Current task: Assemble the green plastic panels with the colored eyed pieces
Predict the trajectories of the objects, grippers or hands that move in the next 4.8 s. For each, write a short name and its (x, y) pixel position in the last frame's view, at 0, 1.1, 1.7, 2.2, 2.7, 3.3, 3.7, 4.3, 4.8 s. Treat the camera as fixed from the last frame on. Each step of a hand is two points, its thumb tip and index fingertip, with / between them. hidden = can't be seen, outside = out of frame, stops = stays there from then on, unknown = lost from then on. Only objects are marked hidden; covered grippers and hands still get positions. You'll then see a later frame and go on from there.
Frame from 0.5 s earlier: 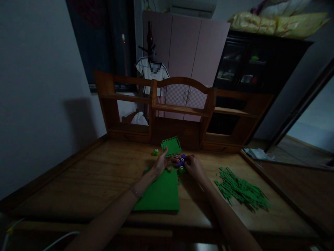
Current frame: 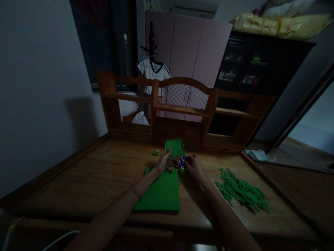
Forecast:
small green sheet with punched edges: (175, 148) (175, 148) (170, 147) (166, 146) (169, 147) (172, 149) (176, 149) stops
purple craft punch: (183, 160) (183, 160) (183, 160) (183, 160) (183, 158) (190, 151) (191, 149) (187, 153) (186, 155)
right hand: (188, 162)/(186, 160) (188, 159)/(186, 159) (196, 153)/(194, 153) (183, 161)/(185, 160) (184, 160)/(185, 159) (194, 150)/(191, 149) (193, 152)/(192, 149) (190, 154)/(188, 152) (189, 154)/(187, 154)

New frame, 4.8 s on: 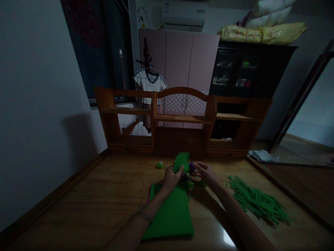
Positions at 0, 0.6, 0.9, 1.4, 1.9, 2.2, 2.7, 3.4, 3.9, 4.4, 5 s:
right hand: (195, 165)/(192, 165) (192, 172)/(190, 169) (191, 174)/(190, 170) (190, 173)/(188, 170) (189, 173)/(188, 170) (189, 173)/(188, 170) (189, 172)/(188, 171) (191, 172)/(188, 169) (188, 173)/(187, 170) (191, 168)/(189, 170) (195, 165)/(192, 167)

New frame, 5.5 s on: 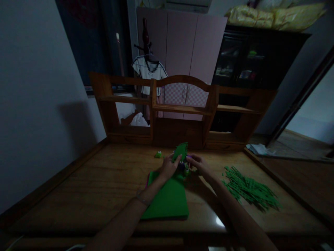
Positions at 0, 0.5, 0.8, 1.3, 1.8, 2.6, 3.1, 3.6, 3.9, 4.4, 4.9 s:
purple craft punch: (188, 159) (188, 160) (188, 160) (188, 160) (188, 160) (188, 161) (188, 160) (189, 160) (189, 159) (192, 154) (200, 151)
right hand: (189, 158)/(187, 160) (186, 162)/(185, 162) (186, 161)/(185, 161) (186, 161)/(185, 160) (186, 161)/(185, 160) (186, 161)/(185, 160) (186, 161)/(185, 160) (187, 161)/(186, 162) (187, 160)/(186, 159) (194, 153)/(191, 157) (205, 147)/(197, 155)

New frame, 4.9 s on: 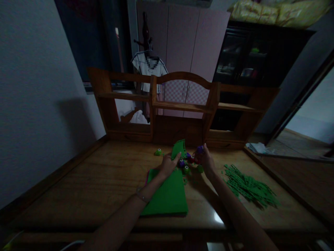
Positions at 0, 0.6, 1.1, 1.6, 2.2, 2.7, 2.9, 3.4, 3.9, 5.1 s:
small green sheet with punched edges: (178, 149) (180, 152) (181, 149) (177, 146) (179, 148) (185, 151) (187, 152) (184, 151) (182, 152) (180, 155)
purple craft punch: (200, 149) (197, 151) (200, 149) (199, 149) (197, 149) (195, 151) (196, 150) (192, 153) (188, 155) (185, 156)
left hand: (180, 154)/(182, 155) (179, 153)/(181, 160) (179, 152)/(179, 156) (175, 150)/(175, 155) (177, 151)/(176, 156) (181, 154)/(181, 156) (180, 152)/(181, 155) (179, 153)/(178, 148) (180, 151)/(184, 155) (181, 152)/(182, 158)
right hand: (205, 145)/(197, 153) (201, 145)/(195, 152) (205, 144)/(198, 150) (204, 145)/(195, 150) (197, 149)/(195, 150) (197, 148)/(192, 150) (198, 146)/(194, 149) (195, 150)/(189, 153) (191, 154)/(187, 154) (188, 157)/(184, 156)

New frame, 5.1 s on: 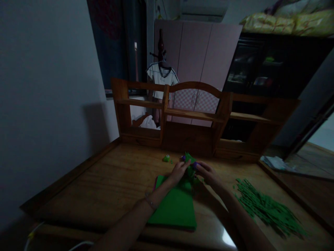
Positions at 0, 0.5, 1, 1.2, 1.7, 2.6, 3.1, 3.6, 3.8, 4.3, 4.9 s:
small green sheet with punched edges: (189, 163) (190, 162) (189, 162) (190, 162) (188, 161) (192, 174) (197, 166) (191, 152) (193, 151) (192, 156) (195, 155)
purple craft punch: (195, 165) (196, 165) (195, 165) (195, 165) (194, 165) (201, 162) (209, 157) (207, 158) (199, 161) (197, 163) (196, 164)
left hand: (191, 161)/(191, 167) (189, 159)/(192, 162) (188, 159)/(191, 162) (188, 160)/(191, 162) (186, 158)/(188, 163) (194, 167)/(194, 170) (195, 168)/(195, 170) (187, 160)/(190, 154) (190, 162)/(193, 156) (189, 163)/(187, 160) (189, 162)/(188, 161)
right hand: (198, 166)/(193, 165) (198, 166)/(194, 165) (198, 166)/(195, 165) (198, 166)/(194, 165) (198, 166)/(194, 165) (205, 161)/(202, 160) (214, 157)/(210, 157) (210, 158)/(206, 156) (203, 162)/(199, 160) (198, 167)/(196, 162) (198, 167)/(195, 163)

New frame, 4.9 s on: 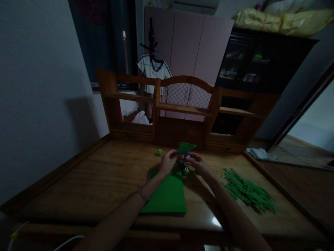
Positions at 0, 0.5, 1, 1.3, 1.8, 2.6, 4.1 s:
small green sheet with punched edges: (186, 148) (189, 151) (189, 153) (190, 152) (191, 153) (189, 150) (191, 153)
left hand: (180, 154)/(180, 154) (181, 155)/(183, 157) (181, 156)/(183, 158) (182, 157)/(183, 161) (181, 154)/(182, 159) (183, 157)/(182, 162) (186, 161)/(184, 165)
right hand: (189, 159)/(186, 156) (187, 161)/(185, 159) (186, 160)/(184, 160) (186, 159)/(188, 163) (190, 156)/(190, 161) stops

